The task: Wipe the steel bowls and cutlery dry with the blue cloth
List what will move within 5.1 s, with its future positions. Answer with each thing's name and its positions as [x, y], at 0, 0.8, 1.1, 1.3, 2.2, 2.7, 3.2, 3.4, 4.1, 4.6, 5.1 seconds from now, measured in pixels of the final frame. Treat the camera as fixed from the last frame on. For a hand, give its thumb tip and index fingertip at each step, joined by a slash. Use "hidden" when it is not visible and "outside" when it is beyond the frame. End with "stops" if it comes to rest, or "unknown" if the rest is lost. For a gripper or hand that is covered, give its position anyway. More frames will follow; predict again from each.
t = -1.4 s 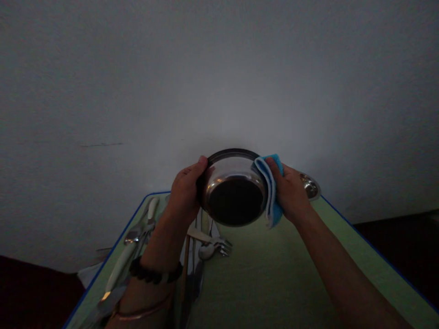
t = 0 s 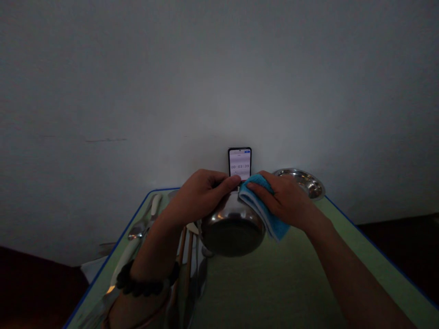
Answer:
steel bowl: [233, 222] [240, 222] [239, 210] [235, 190] [239, 198] [241, 207] [245, 227] [240, 225] [243, 227] [237, 203] [236, 223]
blue cloth: [266, 205] [272, 199] [273, 193] [278, 190] [281, 191] [274, 194] [272, 205] [269, 205] [269, 207] [278, 199] [267, 207]
left hand: [241, 181]/[230, 203] [239, 178]/[232, 198] [229, 165]/[222, 189] [205, 153]/[209, 172] [219, 162]/[220, 180] [230, 165]/[229, 186] [247, 182]/[238, 202] [243, 179]/[232, 199] [246, 185]/[237, 203] [221, 165]/[220, 183] [238, 181]/[232, 197]
right hand: [247, 187]/[253, 192] [255, 180]/[264, 190] [261, 171]/[265, 183] [272, 163]/[273, 179] [269, 168]/[270, 181] [263, 170]/[265, 183] [254, 184]/[262, 195] [252, 184]/[258, 193] [250, 188]/[262, 197] [265, 174]/[272, 188] [250, 186]/[258, 195]

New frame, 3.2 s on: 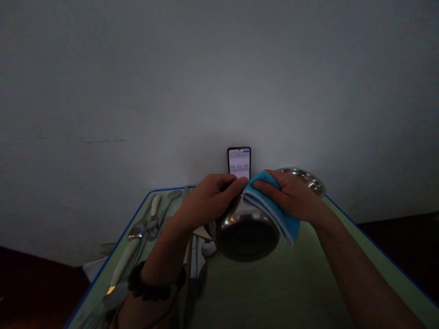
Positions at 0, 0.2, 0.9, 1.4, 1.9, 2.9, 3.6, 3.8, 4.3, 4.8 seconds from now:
steel bowl: [246, 227] [242, 224] [245, 227] [239, 203] [237, 222] [237, 203] [242, 218] [243, 194] [240, 221] [253, 230]
blue cloth: [274, 205] [271, 205] [271, 206] [280, 199] [269, 207] [275, 198] [273, 206] [287, 194] [270, 207] [279, 212]
left hand: [249, 182]/[239, 201] [245, 178]/[233, 199] [247, 185]/[239, 203] [222, 165]/[221, 182] [239, 180]/[234, 196] [225, 167]/[225, 179] [241, 179]/[234, 196] [221, 162]/[225, 174] [245, 182]/[237, 200] [247, 189]/[244, 208]
right hand: [256, 184]/[263, 194] [253, 183]/[259, 193] [252, 187]/[263, 196] [266, 174]/[274, 187] [251, 185]/[259, 194] [261, 175]/[268, 186] [255, 184]/[263, 195] [274, 168]/[280, 182] [252, 186]/[263, 195] [258, 190]/[270, 199]

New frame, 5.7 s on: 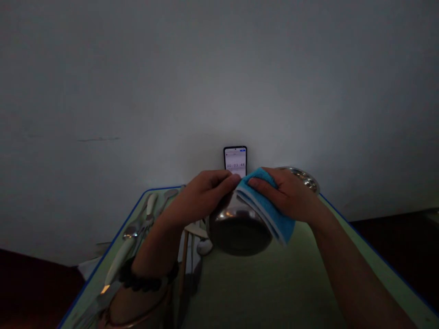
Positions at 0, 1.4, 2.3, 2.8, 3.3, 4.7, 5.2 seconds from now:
steel bowl: [240, 222] [235, 178] [234, 185] [232, 193] [230, 181] hidden [240, 192]
blue cloth: [267, 204] [280, 187] [278, 189] [276, 200] [259, 202] [276, 169] [294, 152]
left hand: [242, 180]/[234, 199] [204, 151]/[215, 162] [208, 151]/[215, 163] [208, 172]/[206, 163] [220, 160]/[227, 160] unknown
right hand: [249, 184]/[260, 194] [277, 157]/[280, 175] [272, 163]/[273, 178] [262, 187]/[269, 189] [244, 202]/[244, 191] [292, 162]/[283, 167] [321, 131]/[308, 143]

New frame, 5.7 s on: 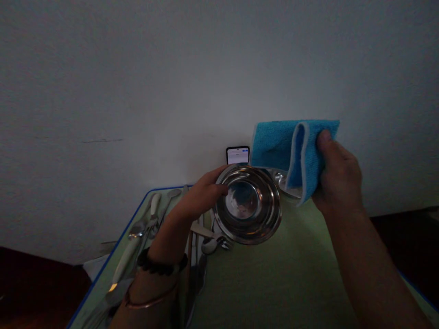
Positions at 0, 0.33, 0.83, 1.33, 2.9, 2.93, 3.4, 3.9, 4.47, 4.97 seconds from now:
steel bowl: [247, 204] [246, 213] [247, 217] [245, 215] hidden hidden [267, 230] [266, 227] [263, 230] [262, 229]
blue cloth: [292, 154] [299, 152] [296, 153] [283, 161] [257, 208] [257, 208] [259, 233] [257, 221] stops
left hand: [228, 192]/[243, 168] [229, 194]/[247, 179] [231, 195]/[251, 181] [234, 189]/[247, 178] unknown
right hand: [323, 133]/[308, 147] [335, 129]/[321, 151] [336, 127]/[317, 150] [300, 145]/[291, 158] [250, 243]/[245, 213] [249, 245]/[245, 213] [262, 243]/[257, 259] [260, 237]/[251, 215] [269, 247]/[264, 238] [275, 235]/[269, 234]

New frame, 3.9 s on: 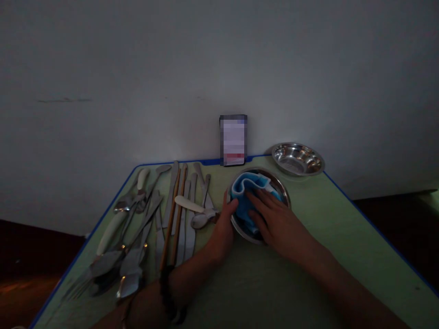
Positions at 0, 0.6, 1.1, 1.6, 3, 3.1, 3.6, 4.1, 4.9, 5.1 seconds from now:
steel bowl: [259, 203] [255, 206] [255, 205] [255, 206] [265, 201] [263, 201] [252, 199] [249, 200] [252, 206] [254, 207]
blue cloth: [250, 197] [251, 196] [251, 195] [259, 202] [256, 202] [254, 201] [271, 194] [274, 188] [262, 197] [260, 201]
left hand: [237, 197]/[241, 181] [229, 191]/[240, 184] [228, 190]/[241, 186] [228, 189]/[244, 186] [241, 200]/[246, 191] [238, 200]/[244, 190] [231, 195]/[226, 176] [229, 194]/[228, 181] [228, 193]/[234, 186] [230, 195]/[235, 186]
right hand: [252, 213]/[243, 191] [261, 224]/[257, 215] [269, 212]/[261, 210] [269, 222]/[265, 196] [250, 226]/[240, 204] [250, 228]/[238, 211] [260, 219]/[258, 199] [269, 208]/[264, 195] [266, 223]/[253, 218] [270, 201]/[268, 199]

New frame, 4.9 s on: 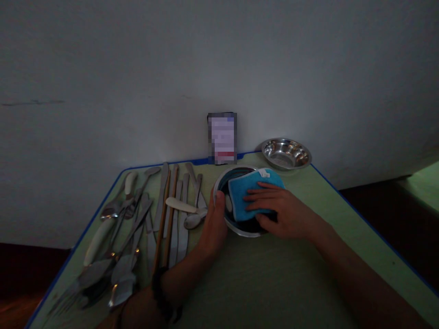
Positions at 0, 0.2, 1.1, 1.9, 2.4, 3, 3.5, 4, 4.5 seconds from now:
steel bowl: [244, 202] [245, 203] [248, 204] [249, 206] [257, 214] [250, 205] [252, 196] [245, 190] [250, 194]
blue cloth: [252, 193] [251, 196] [259, 195] [259, 194] [259, 192] [259, 187] stops
left hand: [219, 191]/[225, 184] [221, 193]/[227, 184] [235, 214]/[227, 182] [237, 218]/[226, 183] [248, 231]/[245, 189] [236, 211]/[224, 181] [239, 206]/[233, 185] [237, 202]/[221, 179] [237, 207]/[228, 181]
right hand: [258, 217]/[245, 213] [260, 196]/[258, 194] [266, 192]/[269, 171] [266, 191]/[267, 172] [262, 187]/[267, 168] [263, 182]/[265, 183] [267, 179]/[269, 172] [265, 180]/[265, 179] [257, 187]/[272, 166]

